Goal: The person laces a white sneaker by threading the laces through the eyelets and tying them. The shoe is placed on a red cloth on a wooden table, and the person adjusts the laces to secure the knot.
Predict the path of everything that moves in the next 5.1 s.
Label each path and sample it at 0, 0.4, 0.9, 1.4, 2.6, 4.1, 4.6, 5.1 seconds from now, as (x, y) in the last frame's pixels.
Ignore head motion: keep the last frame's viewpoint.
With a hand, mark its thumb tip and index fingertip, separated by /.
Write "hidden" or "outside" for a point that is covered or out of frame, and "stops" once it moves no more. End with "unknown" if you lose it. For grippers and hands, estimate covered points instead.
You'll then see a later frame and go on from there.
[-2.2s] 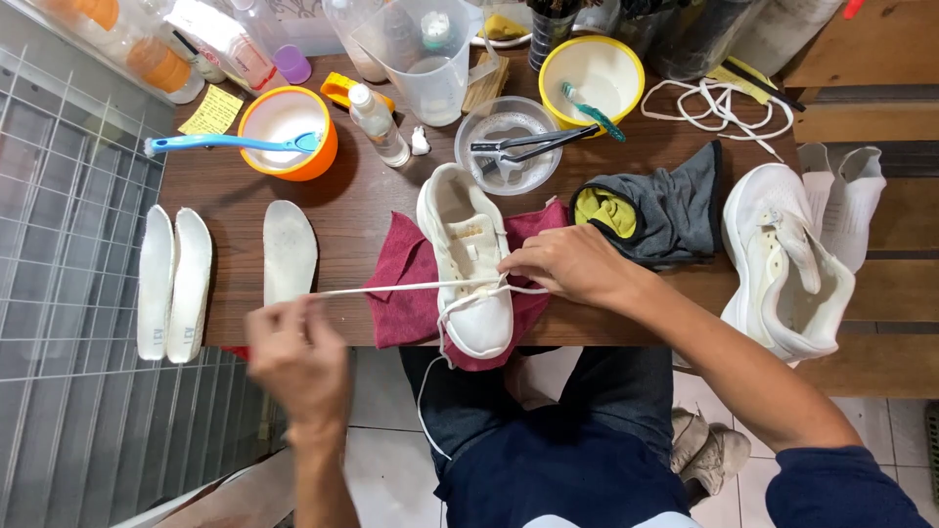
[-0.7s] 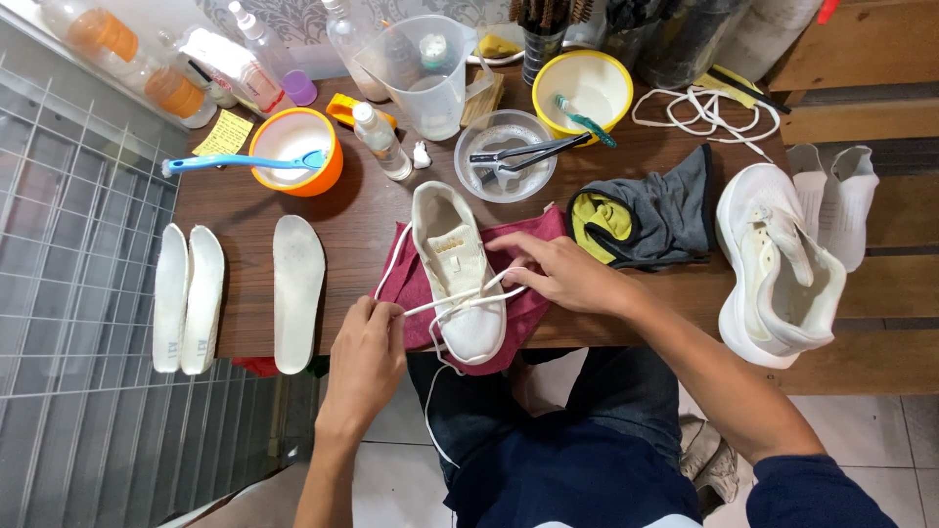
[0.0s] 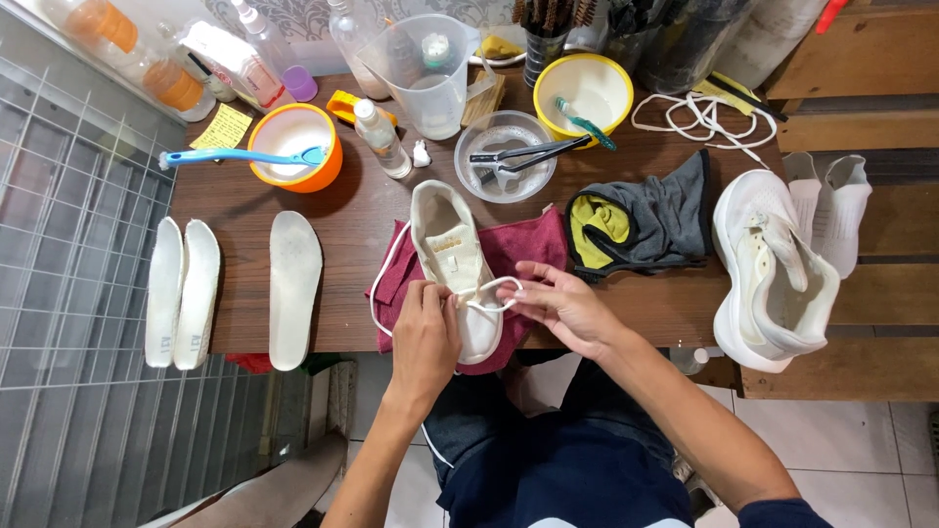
white shoelace: (472, 295) (480, 296) (487, 296) (476, 297) (485, 299) (517, 281) (474, 308) (470, 306)
left hand: (450, 297)/(447, 300) (455, 294)/(453, 301) (457, 300)/(458, 307) (432, 307)/(444, 307) (479, 309)/(474, 318) (470, 335)/(464, 343) (431, 364)/(434, 363) (313, 362)/(330, 370)
right hand: (515, 294)/(514, 267) (506, 297)/(505, 290) (512, 290)/(507, 278) (497, 298)/(510, 276) (497, 286)/(502, 271) (742, 203)/(715, 227) (521, 287)/(502, 266) (603, 250)/(597, 272)

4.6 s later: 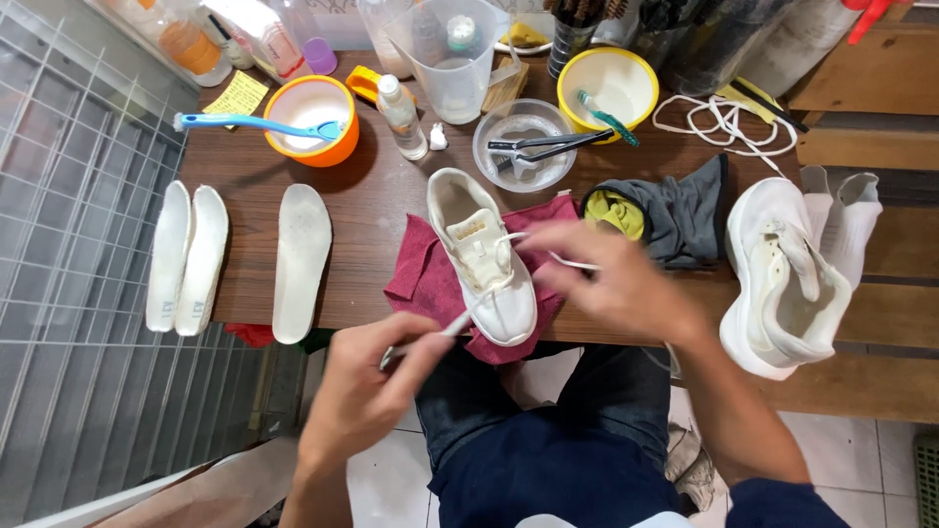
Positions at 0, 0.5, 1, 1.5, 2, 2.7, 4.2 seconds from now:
white shoelace: (490, 290) (486, 288) (491, 286) (493, 296) (499, 288) (504, 249) (495, 296)
left hand: (445, 342)/(447, 342) (324, 333)/(340, 342) (282, 298)/(279, 286) (282, 291)/(292, 285) (469, 302)/(470, 295) (473, 296)/(475, 293) (464, 286)/(469, 259)
right hand: (538, 273)/(519, 251) (625, 242)/(616, 264) (605, 290)/(597, 292) (596, 305)/(590, 308) (511, 289)/(505, 283) (485, 284)/(483, 281) (479, 279)/(481, 277)

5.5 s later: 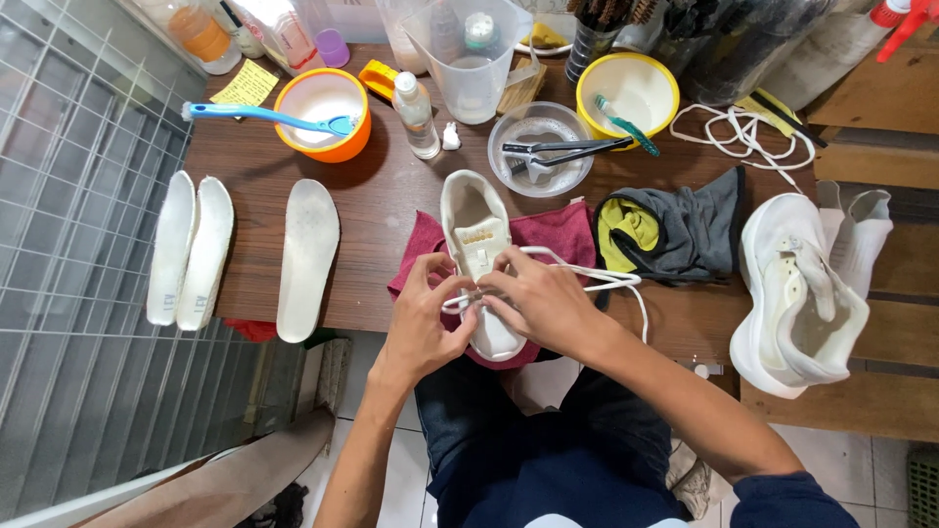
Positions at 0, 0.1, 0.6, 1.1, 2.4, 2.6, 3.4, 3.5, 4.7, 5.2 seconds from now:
white shoelace: (481, 295) (477, 296) (482, 295) (507, 276) (508, 261) (507, 267) (520, 265) (520, 264) (503, 271) (520, 272)
left hand: (475, 310)/(472, 291) (472, 307)/(468, 292) (472, 304)/(467, 293) (472, 298)/(481, 287) (469, 274)/(479, 274) (461, 270)/(470, 264) (496, 265)/(486, 221) (494, 259)/(494, 233) (468, 252)/(479, 217) (493, 262)/(487, 247)
right hand: (488, 301)/(482, 287) (487, 293)/(494, 290) (497, 295)/(499, 290) (542, 269)/(537, 251) (530, 261)/(525, 259) (532, 265)/(530, 265) (526, 263)/(521, 256) (528, 259)/(524, 254) (518, 277)/(511, 265) (549, 266)/(543, 266)

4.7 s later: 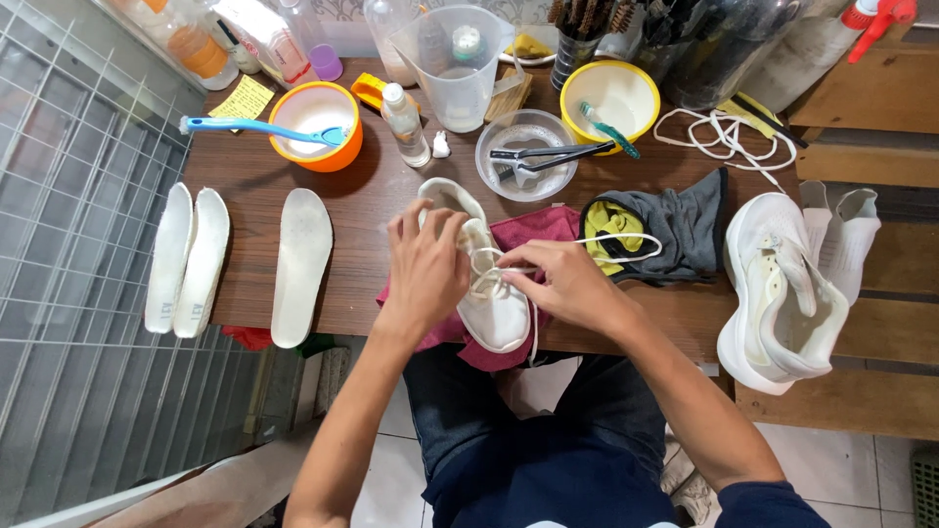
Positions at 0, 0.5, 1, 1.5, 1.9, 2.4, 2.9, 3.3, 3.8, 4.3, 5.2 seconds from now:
left hand: (456, 255)/(466, 220) (480, 264)/(474, 249) (331, 260)/(357, 268) (253, 293)/(193, 294) (451, 293)/(454, 287) (444, 304)/(442, 305) (428, 303)/(422, 273) (475, 267)/(483, 259) (490, 271)/(494, 269) (481, 269)/(483, 266) (443, 270)/(438, 261)
right hand: (504, 277)/(497, 266) (533, 266)/(529, 266) (606, 273)/(606, 276) (670, 244)/(668, 243) (736, 200)/(742, 176) (914, 163)/(904, 135) (759, 225)/(749, 204) (513, 265)/(511, 261) (505, 265)/(504, 264) (497, 273)/(487, 252) (511, 277)/(512, 272)

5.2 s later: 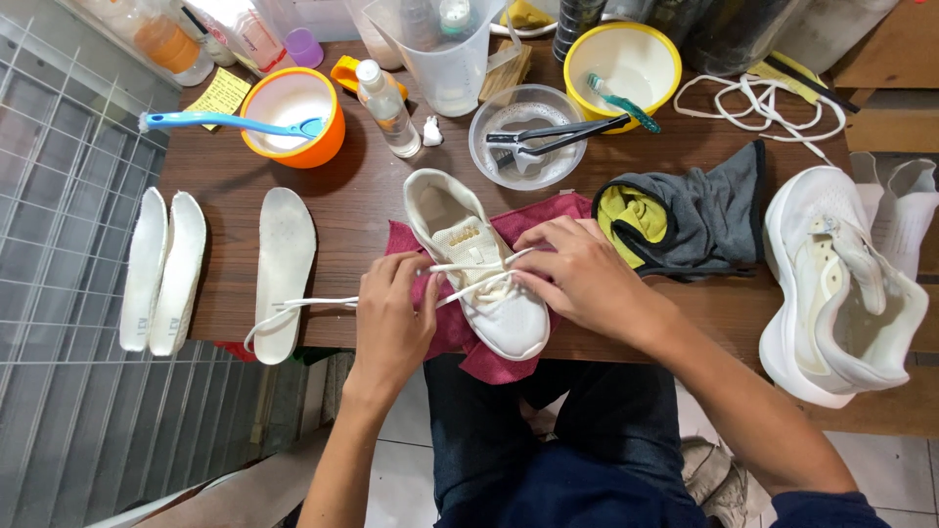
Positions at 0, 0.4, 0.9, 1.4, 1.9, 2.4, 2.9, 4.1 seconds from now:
white shoelace: (483, 279) (470, 282) (461, 283) (467, 279) (464, 279) (458, 283) (450, 287) (460, 279)
left hand: (439, 275)/(433, 264) (429, 283)/(431, 281) (360, 302)/(339, 265) (433, 273)/(436, 264) (436, 277)/(436, 280) (420, 275)/(425, 285) (397, 281)/(396, 295) (427, 272)/(433, 288)
right hand: (517, 280)/(517, 274) (515, 276)/(498, 266) (536, 255)/(496, 251) (505, 278)/(512, 280) (493, 272)/(494, 273) (497, 289)/(495, 283) (492, 278)/(490, 277) (492, 296)/(486, 275)

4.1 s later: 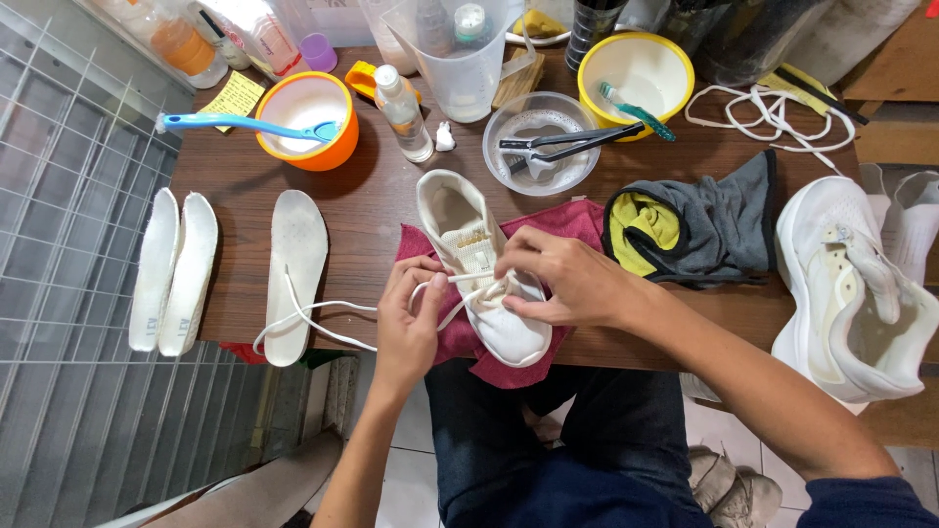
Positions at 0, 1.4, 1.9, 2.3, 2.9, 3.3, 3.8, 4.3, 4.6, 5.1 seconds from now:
white shoelace: (475, 283) (476, 327) (499, 308) (498, 304) (519, 320) (528, 311) (503, 341) (489, 340) (487, 323) (485, 311)
left hand: (443, 276)/(447, 292) (461, 346)/(463, 327) (304, 362)/(314, 361) (257, 328)/(254, 308) (373, 332)/(391, 318) (364, 331)/(387, 347) (437, 377)/(432, 408) (451, 360)/(450, 396) (474, 340)/(474, 318) (463, 299)/(469, 304)
right hand: (507, 301)/(501, 280) (458, 353)/(445, 338) (622, 281)/(616, 301) (607, 305)/(598, 302) (558, 366)/(559, 365) (568, 352)/(561, 317) (535, 333)/(515, 323) (500, 345)/(494, 334) (481, 332)/(487, 322) (491, 287)/(483, 285)

